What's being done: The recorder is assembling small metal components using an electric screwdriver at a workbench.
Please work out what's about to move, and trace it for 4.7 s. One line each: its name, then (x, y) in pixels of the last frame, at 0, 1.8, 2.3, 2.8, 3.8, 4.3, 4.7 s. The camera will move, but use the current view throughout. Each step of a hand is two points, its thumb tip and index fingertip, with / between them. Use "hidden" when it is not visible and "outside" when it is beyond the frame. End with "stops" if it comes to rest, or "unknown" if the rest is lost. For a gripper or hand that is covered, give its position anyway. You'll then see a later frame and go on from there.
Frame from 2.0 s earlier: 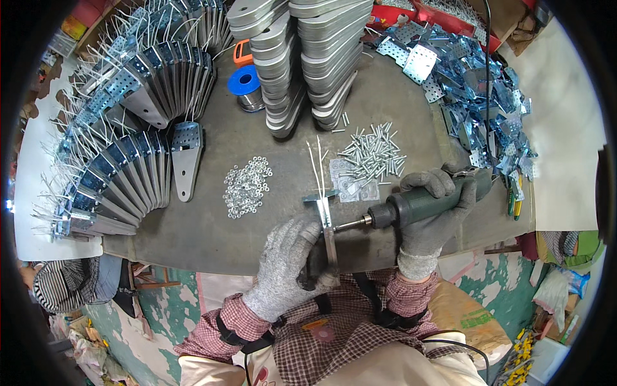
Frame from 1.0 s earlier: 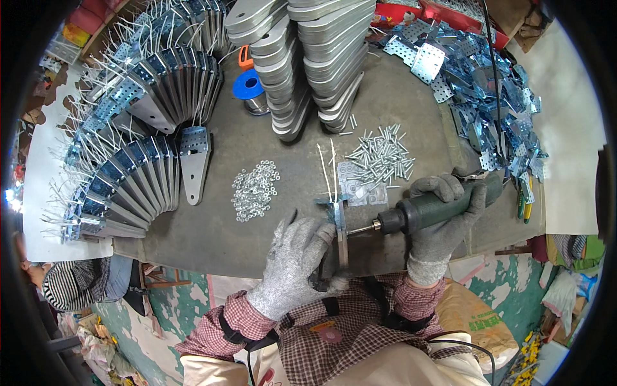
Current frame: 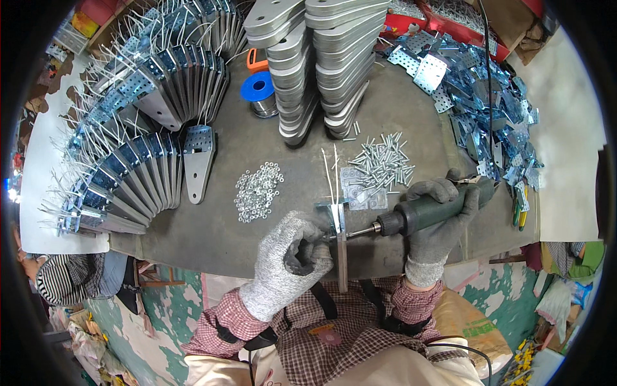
dark green electric screwdriver: (427, 211) (428, 210) (423, 206) (421, 201) (420, 199) (427, 202) (430, 201)
assembled heating plate with brackets and wires: (341, 241) (333, 244) (331, 239) (330, 242) (327, 225) (338, 228) (336, 217)
left hand: (326, 252)/(317, 236) (327, 252)/(312, 231) (322, 250)/(312, 234) (312, 244)/(305, 231) (311, 266)/(319, 255) (346, 263)/(339, 206) (294, 208)/(287, 164)
right hand: (477, 191)/(459, 174) (468, 191)/(451, 177) (458, 184)/(440, 170) (445, 180)/(429, 169) (463, 183)/(443, 166) (469, 184)/(449, 169) (471, 186)/(454, 168)

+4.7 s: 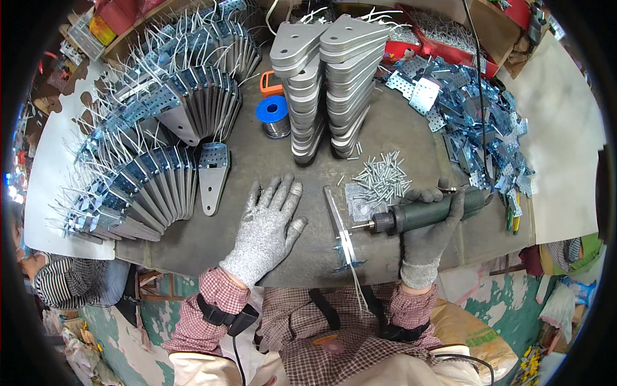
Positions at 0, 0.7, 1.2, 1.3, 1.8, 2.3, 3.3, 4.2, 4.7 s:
dark green electric screwdriver: (426, 212) (424, 215) (423, 215) (423, 216) (423, 216) (424, 216) (419, 222) (467, 187) (475, 195)
assembled heating plate with brackets and wires: (341, 230) (340, 232) (341, 232) (341, 232) (342, 232) (343, 230) (340, 238) (307, 221) (216, 163)
left hand: (302, 221)/(297, 181) (292, 210)/(290, 195) (336, 249)/(329, 237) (335, 257)/(330, 236) (331, 253)/(332, 238) (339, 247)/(333, 234) (330, 254)/(337, 248) (293, 249)/(286, 212) (231, 185)/(205, 171)
right hand: (463, 196)/(447, 181) (463, 197)/(446, 181) (463, 196)/(446, 183) (463, 197)/(446, 185) (461, 196)/(446, 190) (461, 195)/(447, 190) (461, 205)/(442, 201) (480, 206)/(489, 181) (416, 221)/(418, 207)

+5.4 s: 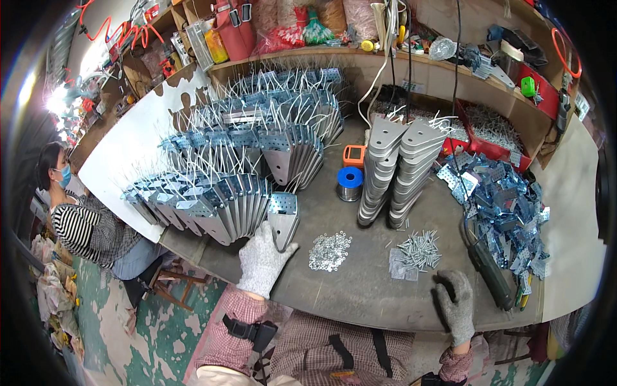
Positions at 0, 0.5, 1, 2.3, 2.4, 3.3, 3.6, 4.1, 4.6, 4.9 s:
triangular heating plate with white wires: (387, 133) (387, 133) (379, 128) (385, 292) (384, 294) (384, 296) (384, 295) (385, 295) (385, 295) (390, 291)
left hand: (294, 246)/(262, 224) (284, 238)/(265, 230) (389, 123)/(376, 116) (386, 321)/(396, 266) (387, 323)/(397, 268) (391, 320)/(397, 271) (391, 318)/(395, 268) (390, 319)/(396, 270) (389, 319)/(396, 269) (393, 311)/(408, 265)
right hand: (439, 288)/(442, 276) (435, 288)/(439, 276) (454, 295)/(453, 283) (411, 297)/(409, 284) (407, 303)/(408, 289) (406, 292)/(404, 279) (404, 290)/(399, 276) (409, 286)/(408, 278) (426, 274)/(424, 264) (405, 310)/(401, 297)

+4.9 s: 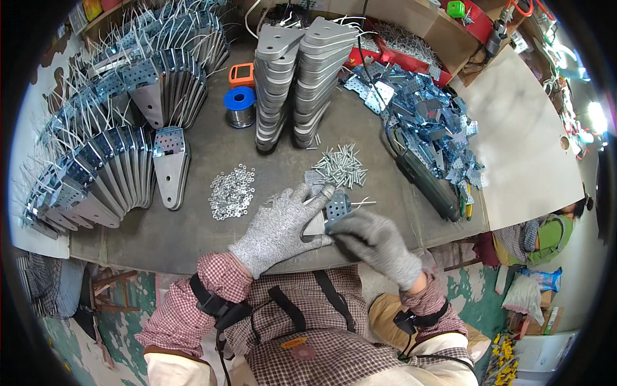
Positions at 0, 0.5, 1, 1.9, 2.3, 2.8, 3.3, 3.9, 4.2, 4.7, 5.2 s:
dark green electric screwdriver: (425, 183) (425, 183) (425, 183) (425, 183) (425, 183) (425, 183) (425, 183) (425, 183) (423, 182) (400, 196) (392, 207)
triangular heating plate with white wires: (317, 221) (318, 220) (395, 222) (392, 228) (401, 218) (331, 248) (309, 247) (305, 233) (310, 234) stops
perforated blue metal bracket: (337, 210) (338, 207) (398, 209) (395, 209) (403, 200) (328, 211) (318, 213) (305, 214) (311, 214) (306, 218) (305, 220)
perforated blue metal bracket: hidden hidden hidden hidden (428, 138) (329, 228) (298, 218) (297, 215) (304, 214) (300, 219) (300, 221)
left hand: (329, 243)/(330, 187) (328, 240)/(330, 185) (377, 116)/(372, 103) (396, 129)/(399, 118) (420, 140)/(417, 127) (315, 237)/(325, 197) (284, 220)/(299, 187) (311, 271)/(293, 223) (319, 271)/(299, 222) (315, 276)/(296, 227) (315, 279)/(298, 226)
right hand: (343, 240)/(334, 226) (338, 244)/(326, 229) (387, 225)/(403, 202) (378, 237)/(396, 219) (388, 223)/(406, 205) (333, 239)/(320, 204) (318, 250)/(305, 212) (302, 258)/(305, 209) (421, 195)/(433, 173) (439, 188)/(419, 157) (428, 193)/(415, 179)

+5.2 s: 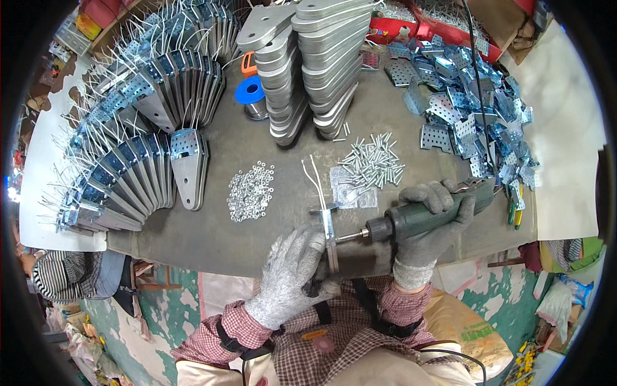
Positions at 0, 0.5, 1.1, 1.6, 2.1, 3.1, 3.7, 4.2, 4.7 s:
dark green electric screwdriver: (429, 214) (426, 214) (420, 213) (418, 213) (417, 217) (436, 223) (411, 212) (397, 213) (382, 211)
triangular heating plate with white wires: (331, 241) (333, 246) (331, 249) (334, 250) (330, 250) (325, 249) (313, 223) (316, 225) (311, 223)
perforated blue metal bracket: (330, 222) (333, 222) (329, 221) (331, 223) (329, 224) (328, 226) (326, 244) stops
perforated blue metal bracket: (324, 223) (326, 223) (324, 223) (326, 224) (324, 225) (311, 229) (317, 246) stops
left hand: (336, 285)/(320, 230) (269, 202)/(269, 191) (315, 254)/(308, 245) (324, 262)/(318, 248) (324, 261)/(323, 241) (320, 273)/(320, 254) (269, 170)/(266, 156) (308, 247)/(298, 240) (311, 246)/(301, 238)
right hand: (472, 200)/(458, 182) (469, 197)/(455, 174) (468, 194)/(451, 176) (468, 193)/(452, 188) (469, 196)/(454, 191) (471, 193)/(450, 173) (451, 178)/(430, 160) (450, 181)/(432, 166) (446, 179)/(429, 176)

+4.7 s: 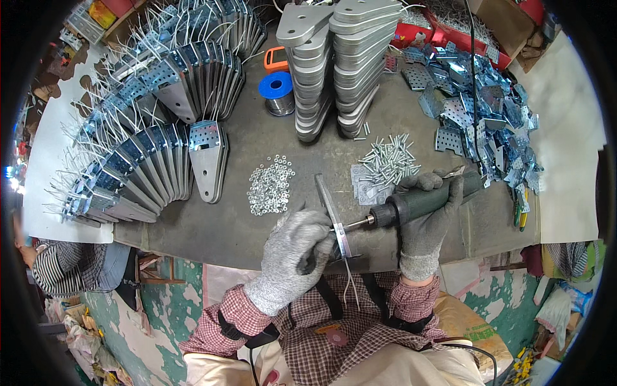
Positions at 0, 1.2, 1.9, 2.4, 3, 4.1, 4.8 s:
dark green electric screwdriver: (421, 202) (480, 194) (499, 217) stops
triangular heating plate with white wires: (335, 218) (338, 234) (200, 153) (204, 159) hidden (197, 164) (197, 164)
triangular heating plate with white wires: (302, 20) (302, 20) (302, 20) (302, 20) (302, 20) (354, 227) (357, 227)
perforated blue metal bracket: (338, 243) (361, 227) (200, 132) (202, 136) hidden (196, 138) (196, 138)
perforated blue metal bracket: hidden hidden hidden hidden hidden (440, 159) (381, 226)
left hand: (335, 240)/(325, 232) (327, 258)/(335, 226) (225, 185)/(202, 172) (230, 191)/(202, 175) (219, 137)/(210, 120) (364, 252)/(367, 193) (367, 259)/(366, 190)
right hand: (461, 180)/(445, 176) (479, 213)/(492, 180) (448, 184)/(450, 157) (431, 184)/(429, 159) (445, 159)/(442, 138) (456, 160)/(461, 155) (401, 244)/(389, 232)

